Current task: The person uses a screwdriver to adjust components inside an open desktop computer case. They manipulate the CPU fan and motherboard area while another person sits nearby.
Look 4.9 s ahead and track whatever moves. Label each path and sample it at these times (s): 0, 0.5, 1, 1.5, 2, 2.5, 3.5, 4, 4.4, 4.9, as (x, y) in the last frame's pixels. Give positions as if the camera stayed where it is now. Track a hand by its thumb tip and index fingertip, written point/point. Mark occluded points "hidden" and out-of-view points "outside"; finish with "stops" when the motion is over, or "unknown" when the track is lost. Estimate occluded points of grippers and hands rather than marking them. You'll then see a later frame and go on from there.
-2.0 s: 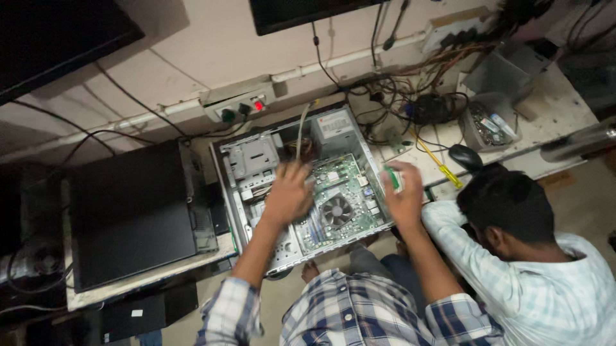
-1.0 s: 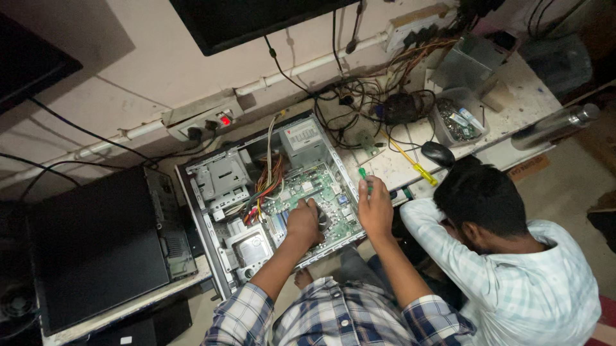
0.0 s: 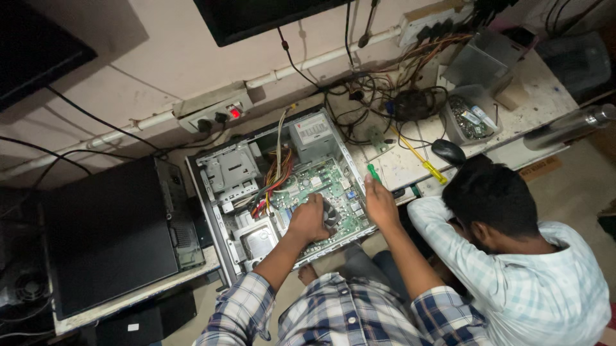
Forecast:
green-handled screwdriver: (374, 175) (373, 176) (374, 176) (373, 176) (373, 177) (373, 177) (372, 175) (382, 191) stops
left hand: (333, 232)/(317, 202) (332, 233)/(317, 203) (331, 232)/(317, 199) (332, 231)/(317, 199) (332, 232)/(318, 200) (327, 237)/(309, 204) (327, 232)/(317, 203) (315, 216)/(307, 209) (310, 215)/(304, 212) (321, 218)/(315, 215)
right hand: (369, 176)/(369, 180) (367, 177)/(366, 181) (367, 178)/(368, 183) (365, 179)/(365, 187) (365, 179)/(365, 186) (368, 181)/(371, 189) (366, 181)/(369, 182) (387, 201)/(399, 188) (472, 280)/(488, 261) (502, 308)/(518, 292)

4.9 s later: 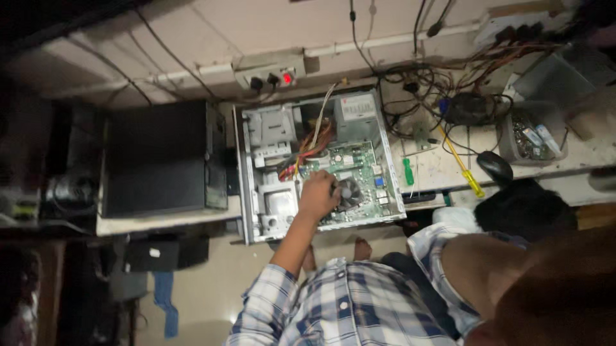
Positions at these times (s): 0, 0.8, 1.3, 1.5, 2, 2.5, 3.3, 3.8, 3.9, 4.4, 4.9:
green-handled screwdriver: (409, 178) (409, 178) (409, 178) (409, 178) (411, 167) (419, 173) (454, 186) (448, 190) (450, 189) (463, 185) (421, 182)
left hand: (338, 188)/(334, 184) (346, 193)/(340, 181) (342, 193)/(336, 178) (341, 191)/(333, 175) (346, 207)/(337, 174) (346, 207)/(341, 180) (352, 210)/(344, 177) (356, 194)/(347, 177) (357, 192)/(348, 176) (351, 172)/(350, 156) (347, 171)/(352, 163)
right hand: (492, 288)/(516, 275) (568, 319)/(583, 303) (538, 282)/(539, 265) (546, 246)/(545, 230) (404, 168)/(424, 162) (423, 165)/(413, 166) (467, 193)/(474, 188) (457, 195)/(463, 189) (460, 196)/(465, 190) (485, 197)/(497, 187) (445, 192)/(452, 179)

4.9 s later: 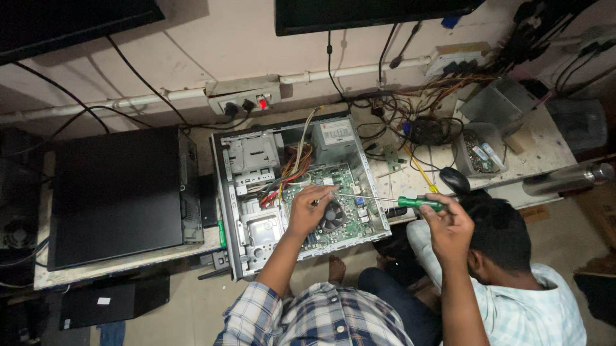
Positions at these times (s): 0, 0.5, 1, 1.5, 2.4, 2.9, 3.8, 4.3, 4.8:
green-handled screwdriver: (401, 201) (405, 202) (405, 200) (402, 198) (366, 158) (362, 157) (364, 151) (362, 146) (358, 150)
left hand: (331, 196)/(335, 187) (336, 198)/(334, 195) (337, 200)/(336, 196) (339, 206)/(338, 204) (328, 210)/(320, 197) (329, 212)/(322, 198) (278, 194)/(271, 184) (264, 184)/(259, 178) (263, 183)/(257, 178)
right hand: (424, 208)/(428, 196) (428, 210)/(432, 197) (428, 206)/(432, 192) (420, 200)/(428, 181) (364, 160)/(375, 140) (358, 155)/(369, 139) (359, 156)/(369, 139) (357, 149)/(367, 134) (357, 149)/(365, 137)

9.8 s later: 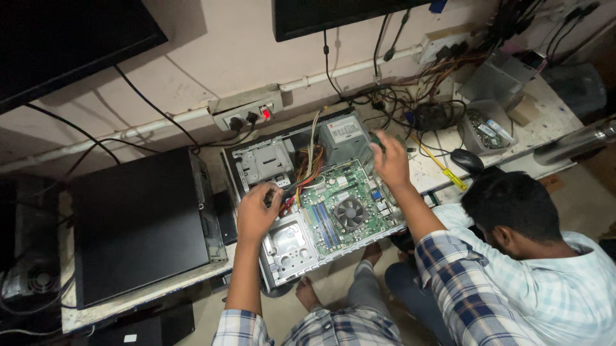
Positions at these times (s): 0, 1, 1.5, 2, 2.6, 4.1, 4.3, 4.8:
left hand: (281, 191)/(276, 189) (355, 239)/(337, 209) (345, 199)/(331, 189) (257, 177)/(256, 175) (264, 175)/(259, 173) stops

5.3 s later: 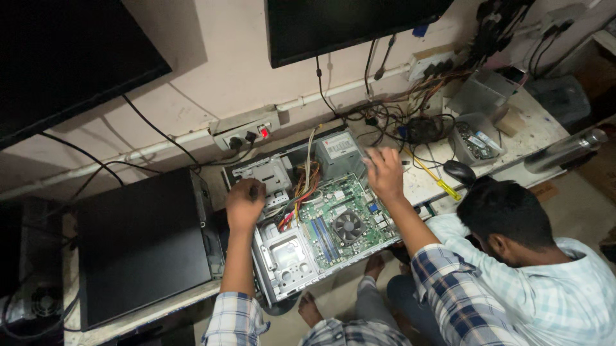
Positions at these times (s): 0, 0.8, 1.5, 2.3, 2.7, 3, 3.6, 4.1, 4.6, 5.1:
green-handled screwdriver: (366, 161) (365, 164) (365, 163) (365, 163) (365, 161) (363, 157) (365, 158) (366, 156) (365, 159) (441, 152)
right hand: (367, 161)/(368, 151) (366, 161)/(365, 148) (363, 163)/(362, 154) (363, 161)/(363, 148) (365, 158)/(363, 143) (365, 159)/(359, 147) (366, 155)/(361, 143) (367, 151)/(361, 139) (364, 156)/(362, 144) (451, 146)/(462, 132)

